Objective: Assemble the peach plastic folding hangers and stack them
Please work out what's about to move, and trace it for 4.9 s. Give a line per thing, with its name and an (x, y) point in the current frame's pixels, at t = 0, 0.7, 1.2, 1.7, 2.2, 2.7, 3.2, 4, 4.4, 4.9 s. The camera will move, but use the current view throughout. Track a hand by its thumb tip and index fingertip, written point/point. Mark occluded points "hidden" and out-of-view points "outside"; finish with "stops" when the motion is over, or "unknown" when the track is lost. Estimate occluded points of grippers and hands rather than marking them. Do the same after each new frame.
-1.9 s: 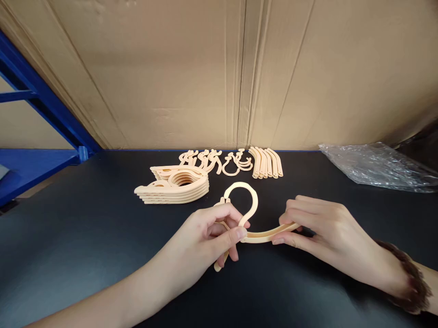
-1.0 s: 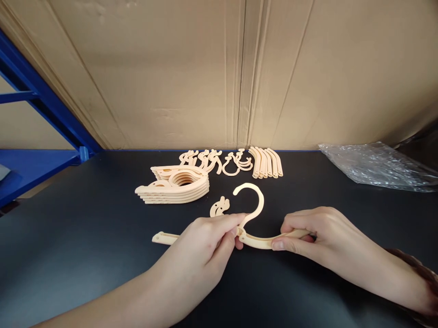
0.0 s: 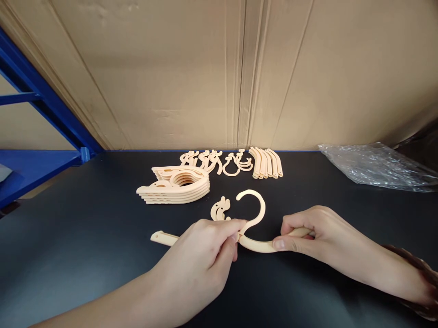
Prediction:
peach plastic folding hanger: (244, 234) (259, 240) (285, 221) (281, 208) (280, 211) (279, 218) (278, 224) (284, 202) (283, 206) (283, 206)
peach curved hanger clip: (222, 208) (222, 208) (222, 208) (226, 203) (235, 221) (251, 240) (250, 219) (233, 222) (237, 235) (241, 235)
left hand: (235, 235)/(237, 262) (255, 261)/(252, 257) (245, 233)/(259, 232) (231, 226)/(230, 231) (236, 247)/(248, 237) (236, 256)/(251, 252) (208, 240)/(247, 224) (232, 224)/(229, 238) (248, 238)/(235, 245) (247, 247)/(235, 247)
right hand: (268, 243)/(299, 255) (276, 256)/(261, 235) (288, 202)/(276, 209) (297, 196)/(285, 207) (292, 198)/(282, 205) (280, 222)/(280, 218) (280, 249)/(285, 234) (279, 228)/(281, 235) (277, 234)/(287, 242) (278, 238)/(287, 241)

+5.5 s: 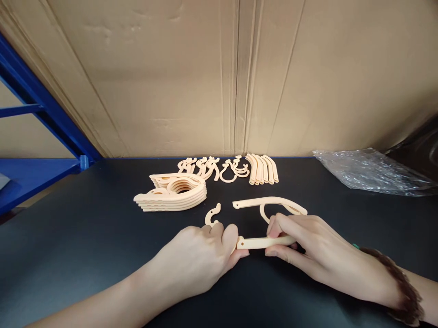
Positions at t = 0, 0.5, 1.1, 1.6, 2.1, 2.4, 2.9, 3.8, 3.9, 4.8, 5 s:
peach plastic folding hanger: (274, 217) (274, 220) (271, 225) (276, 227) (313, 261) (297, 241) (291, 244) (281, 246) (279, 248) (261, 250) (256, 253)
peach curved hanger clip: (239, 241) (239, 248) (236, 253) (213, 250) (187, 247) (252, 222) (252, 232) (247, 255) (247, 255) (244, 212) (245, 211)
left hand: (244, 245)/(222, 252) (246, 251)/(224, 256) (245, 254)/(224, 264) (247, 265)/(230, 272) (248, 311)/(237, 317) (224, 238)/(258, 240) (249, 269)/(261, 237) (225, 248)/(248, 241) (227, 239)/(246, 235) (253, 208)/(253, 227) (248, 202)/(249, 230)
right hand: (267, 246)/(278, 249) (267, 252)/(286, 257) (265, 254)/(281, 258) (281, 234)/(272, 243) (314, 239)/(310, 252) (294, 220)/(297, 236) (282, 229)/(278, 223) (276, 257)/(267, 236) (278, 248)/(271, 242) (278, 262)/(273, 279) (271, 264)/(257, 266)

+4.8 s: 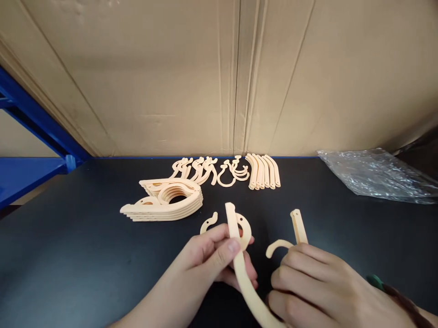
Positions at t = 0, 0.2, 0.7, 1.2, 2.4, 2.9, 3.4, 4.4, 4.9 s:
peach plastic folding hanger: (264, 287) (258, 290) (255, 275) (251, 275) hidden (214, 278) (232, 304) (231, 251) (233, 258)
peach curved hanger clip: (244, 237) (246, 235) (273, 257) (258, 231) hidden (220, 227) (225, 220) (229, 216) (233, 221)
peach curved hanger clip: (207, 224) (207, 224) (207, 224) (207, 224) (201, 258) (260, 237) (279, 233) (288, 247) (297, 260)
left hand: (255, 236)/(254, 254) (249, 227)/(249, 256) outside/(268, 239) (264, 292)/(265, 234) unknown
right hand: (285, 310)/(276, 315) (275, 306)/(258, 301) (290, 320)/(250, 294) (296, 311)/(267, 310) (223, 288)/(195, 264) (284, 233)/(274, 237) (283, 235)/(282, 237) (308, 259)/(285, 246) (280, 269)/(301, 285)

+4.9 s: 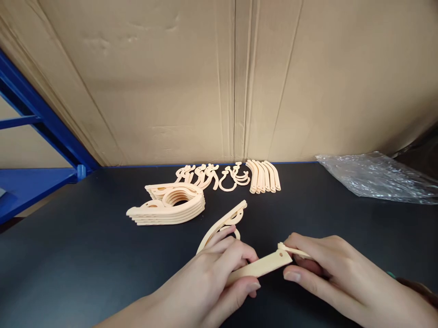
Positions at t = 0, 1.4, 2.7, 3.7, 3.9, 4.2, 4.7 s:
peach plastic folding hanger: (234, 255) (235, 257) (235, 256) (239, 282) (241, 275) (266, 283) (270, 278)
peach curved hanger clip: (233, 219) (238, 225) (239, 225) (217, 208) (219, 208) (232, 249) (244, 259)
peach curved hanger clip: (296, 251) (293, 269) (295, 282) (281, 296) (271, 299) (289, 246) (259, 242)
left hand: (252, 278)/(260, 286) (254, 280)/(251, 300) (251, 281)/(245, 295) (233, 249)/(253, 240) (230, 244)/(250, 236) (212, 252)/(246, 233) (230, 270)/(255, 237)
right hand: (281, 264)/(304, 282) (285, 273)/(308, 278) (284, 287)/(306, 286) outside outside (309, 265)/(274, 274) (288, 264)/(273, 257)

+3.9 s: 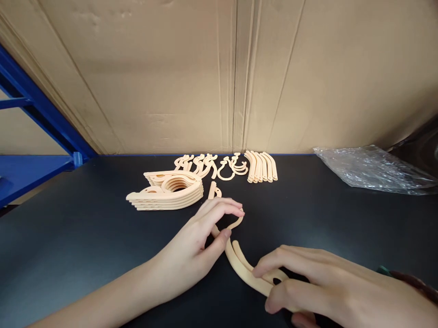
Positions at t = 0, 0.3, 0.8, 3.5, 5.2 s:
peach plastic folding hanger: (236, 253) (259, 260) (263, 256) (244, 200) (244, 197)
peach curved hanger clip: (217, 193) (228, 231) (240, 240) (232, 203) (231, 202)
peach curved hanger clip: (264, 272) (282, 229) (254, 225) (232, 192) (232, 191)
left hand: (226, 226)/(246, 218) (209, 233)/(242, 216) (226, 250)/(250, 220) unknown
right hand: (297, 306)/(271, 317) (299, 245)/(267, 253) (280, 244)/(267, 238) (256, 214)/(250, 198) (292, 222)/(281, 214)

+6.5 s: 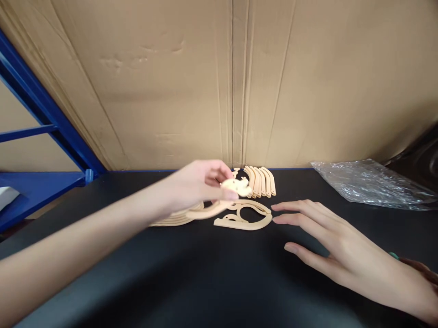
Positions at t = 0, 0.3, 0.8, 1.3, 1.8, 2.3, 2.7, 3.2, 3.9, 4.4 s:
pair of peach hanger clips: (226, 194) (229, 251) (221, 243) (212, 246) (209, 249) (207, 249) (206, 249) (208, 249) stops
peach plastic hanger hook: (239, 186) (239, 186) (239, 186) (239, 186) (239, 186) (233, 182) (234, 179) (249, 234) (256, 262) (255, 263)
left hand: (238, 197)/(230, 184) (253, 259)/(246, 236) (212, 255)/(218, 247) (195, 252)/(203, 258) (189, 258)/(202, 254) (191, 259)/(203, 251) (195, 252)/(204, 253) (201, 252)/(210, 252) (206, 251)/(215, 255) (202, 250)/(213, 259)
right hand: (288, 244)/(274, 226) (260, 252)/(255, 245) (243, 243)/(246, 246) (232, 249)/(231, 252) (232, 191)/(237, 194) (229, 186)/(232, 180) (230, 180)/(232, 173) (250, 240)/(256, 250) (262, 271)/(269, 285) (253, 271)/(265, 285)

